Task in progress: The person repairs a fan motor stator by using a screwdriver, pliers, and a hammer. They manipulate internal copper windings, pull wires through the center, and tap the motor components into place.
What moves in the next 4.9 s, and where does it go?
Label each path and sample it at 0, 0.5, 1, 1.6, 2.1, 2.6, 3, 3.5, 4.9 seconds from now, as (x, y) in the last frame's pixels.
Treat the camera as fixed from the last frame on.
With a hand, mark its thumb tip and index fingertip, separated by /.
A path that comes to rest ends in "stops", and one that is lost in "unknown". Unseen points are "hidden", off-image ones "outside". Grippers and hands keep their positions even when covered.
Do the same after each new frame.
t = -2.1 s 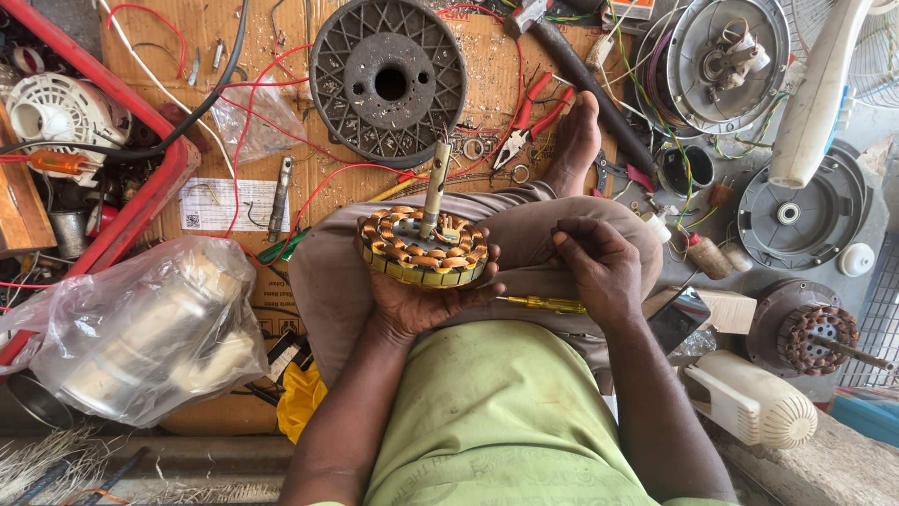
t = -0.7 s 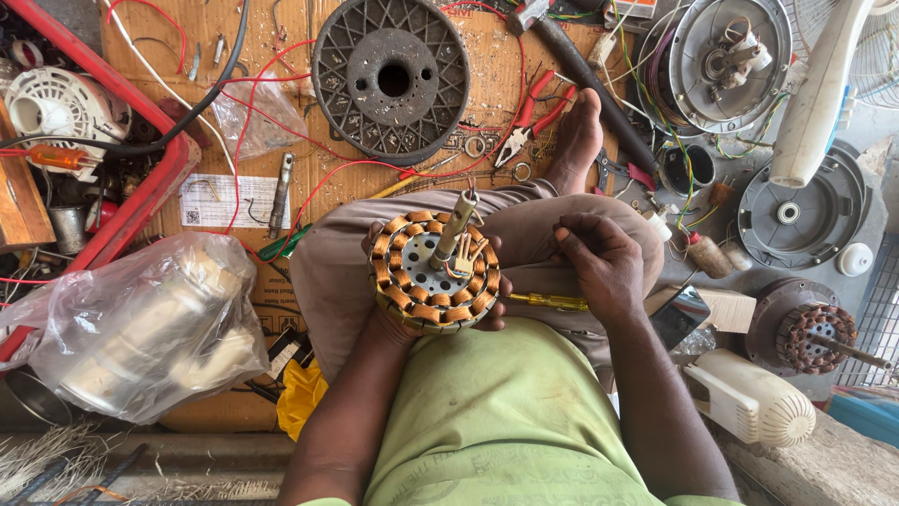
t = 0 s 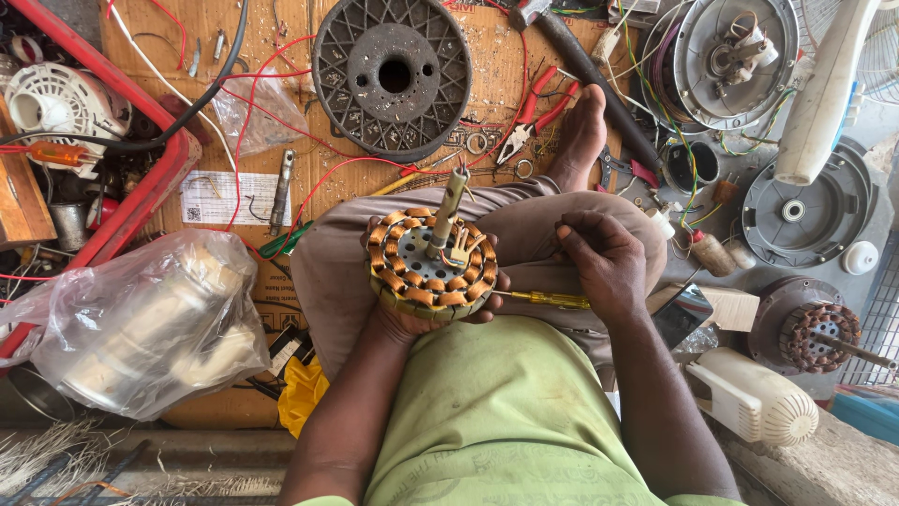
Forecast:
copper-wound fan stator with shaft: (433, 261) (428, 252) (419, 253) (412, 252) (420, 260) (458, 258) (455, 254) (441, 255) (466, 254)
left hand: (376, 216)/(493, 239) (384, 216)/(489, 233) (389, 223)/(485, 238) (390, 224)/(480, 243) (405, 214)/(483, 244) (360, 233)/(452, 205) (365, 226)/(462, 210) (376, 203)/(484, 208) (377, 266)/(468, 216)
right hand: (565, 232)/(566, 220) (563, 233)/(564, 220) (563, 232)/(564, 220) (518, 217)/(519, 197) (427, 197)/(425, 196) (481, 179)/(497, 173) (466, 183)/(476, 198) (447, 186)/(462, 199) (477, 180)/(501, 198)

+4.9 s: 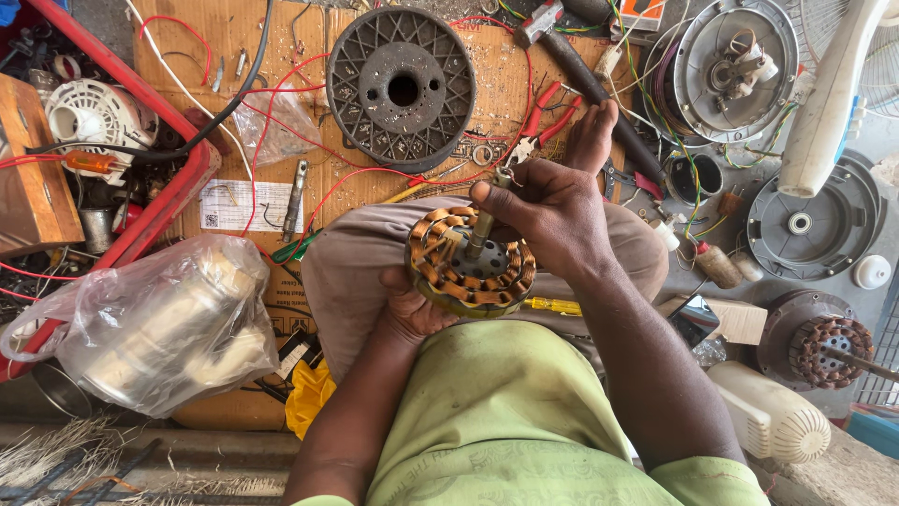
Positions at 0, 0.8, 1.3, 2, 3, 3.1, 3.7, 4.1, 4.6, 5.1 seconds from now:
copper-wound fan stator with shaft: (471, 261) (463, 256) (448, 259) (442, 261) (460, 256) (456, 258) (441, 261) (461, 262) (462, 254) (464, 255)
left hand: (385, 272)/(474, 225) (389, 243)/(495, 231) (376, 230)/(496, 231) (409, 217)/(499, 255) (381, 228)/(474, 217) (381, 225)/(476, 216) (381, 213)/(486, 209) (371, 224)/(470, 208) (375, 239)/(473, 207) (388, 237)/(479, 215)
right hand: (481, 190)/(505, 208) (475, 187)/(503, 203) (464, 189)/(475, 191) (463, 199)/(457, 204) (469, 189)/(478, 196) (462, 192)/(474, 195) (457, 205)/(446, 199) (476, 206)/(481, 210) (474, 204)/(485, 202) (479, 193)/(486, 181)

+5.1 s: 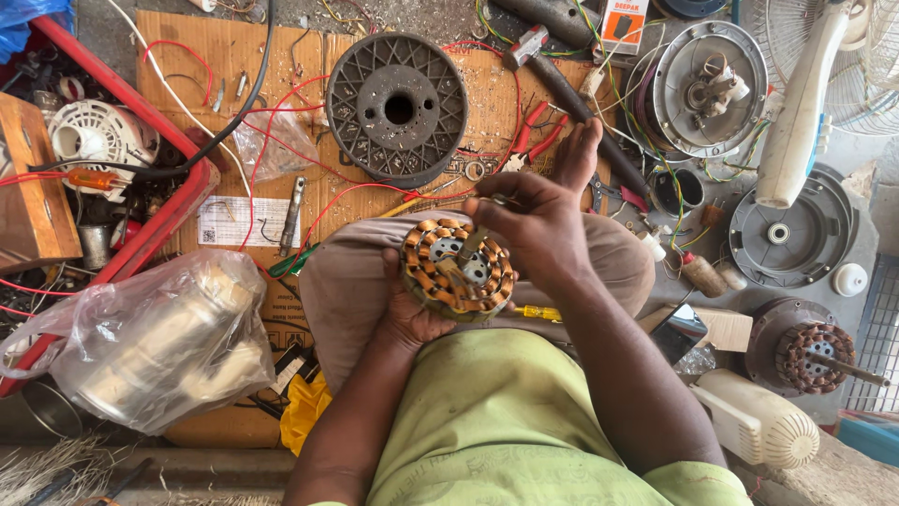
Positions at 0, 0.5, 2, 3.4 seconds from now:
copper-wound fan stator with shaft: (458, 267) (472, 267) (474, 268) (700, 316)
yellow tester screwdriver: (537, 312) (537, 312) (537, 312) (592, 313)
left hand: (383, 250)/(471, 228) (425, 272)/(464, 230) (415, 261)/(478, 238) (516, 319)/(523, 300)
right hand: (472, 206)/(478, 195) (539, 196)/(532, 188) (514, 209)/(492, 225) (798, 310)/(769, 305)

